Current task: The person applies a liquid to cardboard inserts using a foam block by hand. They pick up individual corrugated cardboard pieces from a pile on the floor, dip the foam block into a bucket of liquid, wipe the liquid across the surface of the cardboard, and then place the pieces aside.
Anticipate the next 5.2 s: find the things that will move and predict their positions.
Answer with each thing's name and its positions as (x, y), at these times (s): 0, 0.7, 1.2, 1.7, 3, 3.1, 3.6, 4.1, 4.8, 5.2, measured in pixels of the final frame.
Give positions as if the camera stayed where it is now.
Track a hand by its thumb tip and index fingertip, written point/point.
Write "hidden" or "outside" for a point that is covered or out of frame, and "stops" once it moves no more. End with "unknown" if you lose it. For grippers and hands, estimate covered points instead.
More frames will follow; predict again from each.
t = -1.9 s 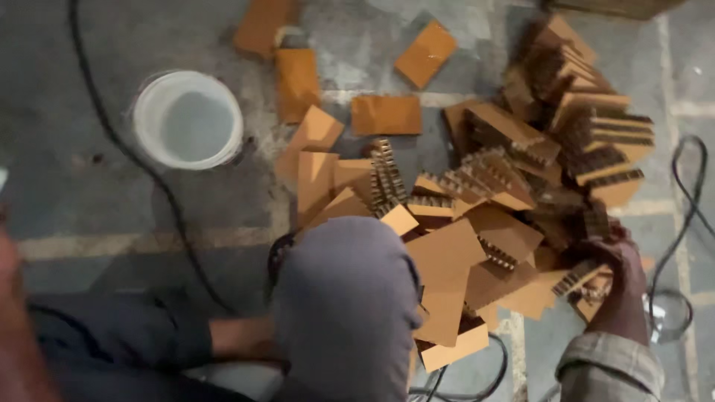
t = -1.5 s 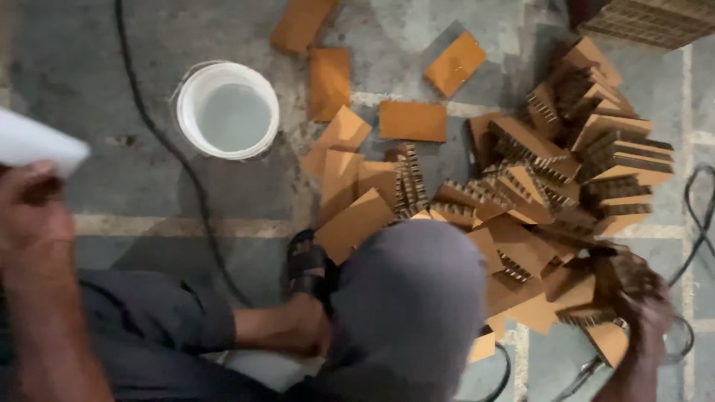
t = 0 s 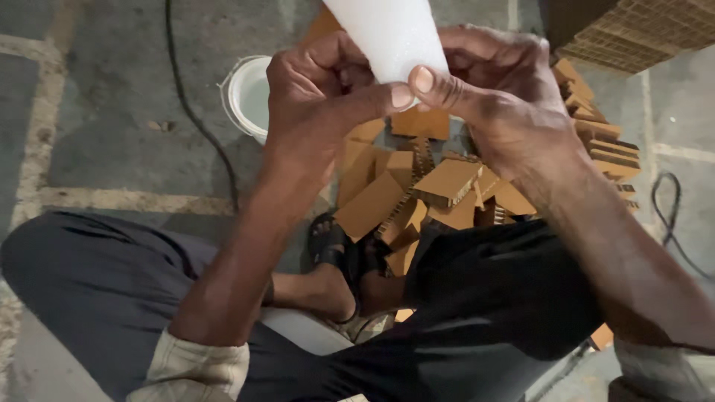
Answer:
white foam block: (391, 39) (585, 20) (571, 36) (575, 39) (618, 11) outside outside (303, 88) (306, 91) (315, 87)
brown honeycomb cardboard piece: (366, 130) (358, 127) (362, 127) (444, 120) (370, 84) (293, 101) (188, 69) (131, 70) (164, 83) (180, 85)
orange-brown coated cardboard piece: (465, 74) (465, 74) (465, 74) (460, 73) (446, 49) stops
left hand: (408, 93)/(397, 61) (343, 161)/(327, 140) (348, 161)/(338, 156) (415, 115)/(431, 94) (340, 90)/(329, 69) (261, 99)/(242, 77) (162, 90)/(124, 38) (161, 97)/(75, 28) (176, 116)/(136, 46) (179, 119)/(149, 41)
right hand: (421, 92)/(412, 60) (600, 24)/(570, 13) (603, 27)/(570, 38) (606, 25)/(570, 35) (620, 34)/(582, 39) (607, 14)/(584, 10) outside (303, 87)/(312, 52) (312, 88)/(324, 84) (326, 89)/(327, 88)

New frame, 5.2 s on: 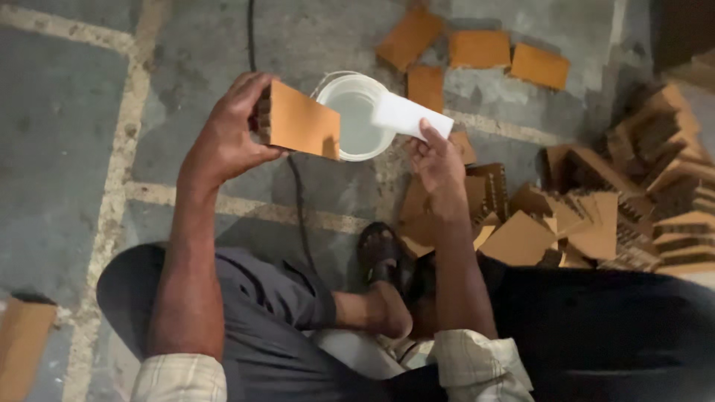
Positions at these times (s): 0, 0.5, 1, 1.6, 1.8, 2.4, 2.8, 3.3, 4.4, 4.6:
white foam block: (412, 117) (394, 118) (358, 102) (351, 103) (358, 114) (358, 108) (363, 107) (371, 108) (355, 131) (349, 131)
brown honeycomb cardboard piece: (303, 121) (319, 121) (323, 116) (322, 123) (323, 124) (326, 123) (320, 116) (319, 116) (320, 107) (318, 103)
left hand: (291, 148)/(279, 77) (308, 148)/(301, 78) (317, 143)/(308, 71) (319, 145)/(294, 72) (319, 144)/(297, 76) (320, 142)/(300, 80) (313, 137)/(296, 76) (311, 134)/(289, 76) (324, 138)/(296, 76) (321, 136)/(294, 73)
right hand: (425, 122)/(422, 119) (398, 121)/(410, 113) (363, 110)/(380, 94) (344, 117)/(369, 95) (349, 122)/(365, 95) (351, 118)/(362, 90) (357, 118)/(368, 95) (369, 119)/(380, 96) (350, 142)/(352, 114) (341, 143)/(346, 114)

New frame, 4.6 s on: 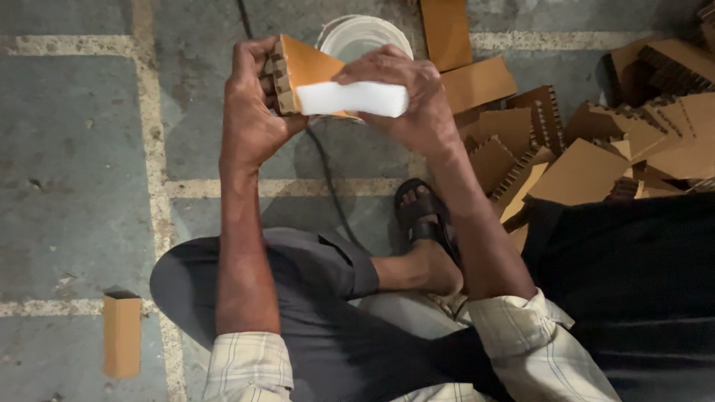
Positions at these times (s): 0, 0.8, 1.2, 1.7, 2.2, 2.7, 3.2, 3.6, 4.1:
white foam block: (352, 98) (352, 99) (364, 98) (386, 108) (355, 113) (377, 81) (371, 107) (388, 86) (376, 102)
brown honeycomb cardboard piece: (313, 71) (311, 71) (313, 80) (314, 80) (307, 78) (304, 76) (299, 73) (305, 75) (298, 77)
left hand: (326, 108)/(278, 44) (320, 106)/(274, 46) (318, 107)/(270, 52) (319, 104)/(273, 55) (314, 103)/(264, 53) (301, 101)/(253, 53) (299, 103)/(250, 53) (303, 103)/(252, 52) (302, 103)/(250, 43)
right hand: (346, 113)/(343, 80) (352, 111)/(351, 80) (356, 105)/(359, 77) (381, 117)/(382, 92) (351, 125)/(352, 98) (373, 90)/(369, 71) (369, 126)/(364, 116) (378, 100)/(382, 72) (375, 111)/(361, 89)

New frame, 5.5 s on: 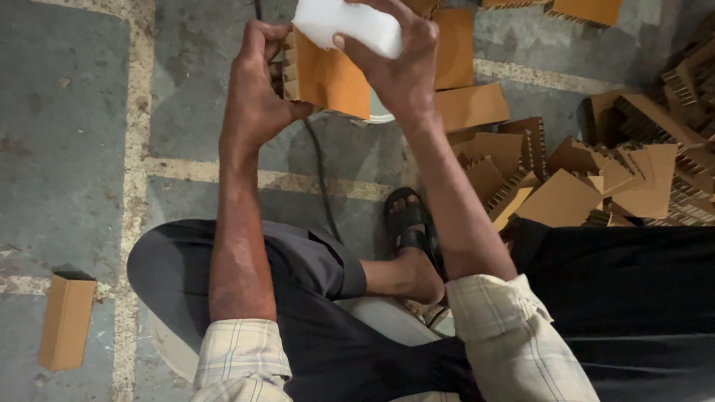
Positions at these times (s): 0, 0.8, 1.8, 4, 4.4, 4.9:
white foam block: (347, 25) (379, 59) outside outside outside (404, 30)
brown honeycomb cardboard piece: (326, 76) (322, 73) (329, 46) (536, 40) stops
brown honeycomb cardboard piece: (471, 107) (471, 107) (471, 107) (486, 61) (294, 82) (267, 85)
left hand: (328, 96)/(290, 36) (323, 95)/(284, 32) (314, 77)/(272, 10) (425, 82)/(414, 8) (243, 88)/(239, 64) (273, 120)/(217, 27)
right hand: (339, 40)/(356, 1) (370, 64)/(395, 47) outside outside outside (393, 45)/outside

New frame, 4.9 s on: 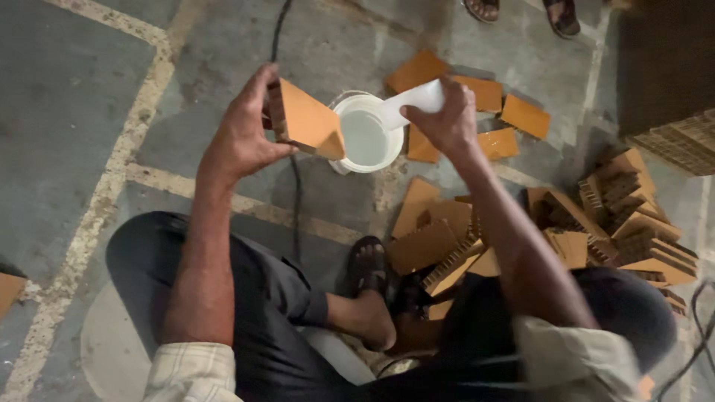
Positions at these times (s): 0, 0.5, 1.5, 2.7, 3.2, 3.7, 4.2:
white foam block: (412, 105) (380, 126) (413, 124) (380, 97) (383, 99) (375, 118) (378, 148)
brown honeycomb cardboard piece: (308, 119) (314, 119) (344, 116) (359, 122) (364, 121) (362, 125) (357, 114)
left hand: (301, 148)/(279, 68) (306, 150)/(295, 74) (317, 145)/(322, 75) (333, 148)/(338, 81) (334, 147)/(338, 75) (335, 148)/(337, 74) (332, 146)/(326, 74)
right hand: (403, 114)/(433, 82) (374, 136)/(389, 111) (418, 120)/(419, 120) (381, 104)/(392, 97) (382, 109)/(397, 93) (367, 127)/(377, 105) (372, 159)/(379, 137)

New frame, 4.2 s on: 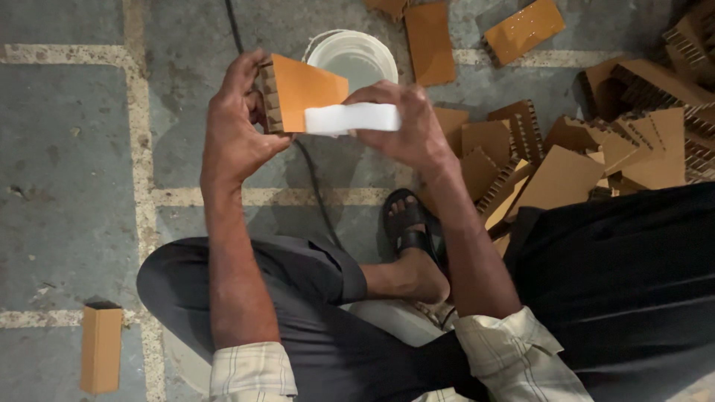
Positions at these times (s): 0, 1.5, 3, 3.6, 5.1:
white foam block: (352, 118) (381, 92) (360, 80) (348, 83) (383, 71)
brown honeycomb cardboard piece: (305, 94) (286, 93) (294, 90) (297, 91) (283, 92)
left hand: (300, 132)/(261, 52) (283, 125)/(247, 51) (292, 121)/(259, 53) (295, 113)/(261, 68) (278, 124)/(238, 60)
right hand: (349, 133)/(348, 105) (379, 96)/(391, 67) (354, 94)/(367, 65) (356, 102)/(357, 67) (382, 96)/(392, 55)

